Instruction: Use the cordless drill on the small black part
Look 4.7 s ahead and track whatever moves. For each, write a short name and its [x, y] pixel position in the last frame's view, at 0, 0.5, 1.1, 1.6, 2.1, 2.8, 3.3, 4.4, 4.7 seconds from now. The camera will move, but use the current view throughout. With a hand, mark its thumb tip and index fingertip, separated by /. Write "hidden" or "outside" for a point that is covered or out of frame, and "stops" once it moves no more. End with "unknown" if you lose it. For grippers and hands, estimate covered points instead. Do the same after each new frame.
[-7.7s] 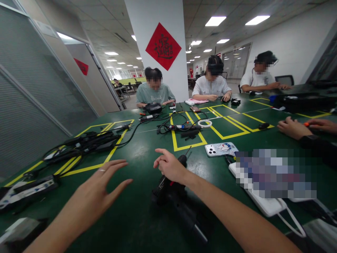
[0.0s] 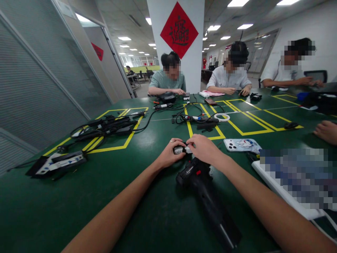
black cordless drill: [200, 180] [200, 180] [196, 173] [218, 145] [236, 169] [220, 150] [222, 156] [214, 156] [214, 157]
small black part with white label: [182, 150] [180, 150] [184, 147] [182, 147] [183, 148] [181, 144] [180, 139] [180, 137] [180, 136]
left hand: [185, 154]/[186, 147] [186, 153]/[187, 148] [186, 151]/[186, 148] [184, 150]/[184, 147] [184, 151]/[185, 148] [182, 146]/[183, 144] [181, 142]/[182, 140] [182, 141]/[183, 136] [182, 141]/[183, 136]
right hand: [190, 145]/[186, 145] [186, 149]/[187, 147] [200, 189]/[200, 157] [206, 154]/[201, 147] [226, 175]/[217, 174] [207, 157]/[205, 162] [212, 165]/[209, 167] [204, 165]/[200, 162] [204, 170]/[199, 162]

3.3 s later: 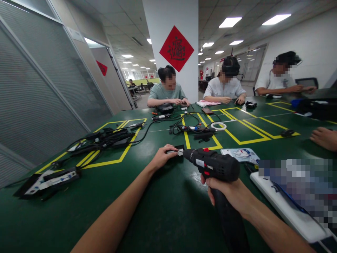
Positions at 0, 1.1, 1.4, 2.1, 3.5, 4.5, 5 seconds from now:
black cordless drill: [216, 171] [208, 170] [208, 171] [201, 171] [204, 170] stops
left hand: [177, 154]/[178, 151] [179, 153]/[179, 148] [178, 153]/[180, 148] [178, 152]/[178, 140] [179, 152]/[178, 142] stops
right hand: [206, 180]/[203, 182] [199, 181]/[195, 177] [198, 186]/[194, 177] [192, 186]/[190, 182] [196, 184]/[193, 182] [197, 183]/[192, 176] [198, 183]/[192, 176]

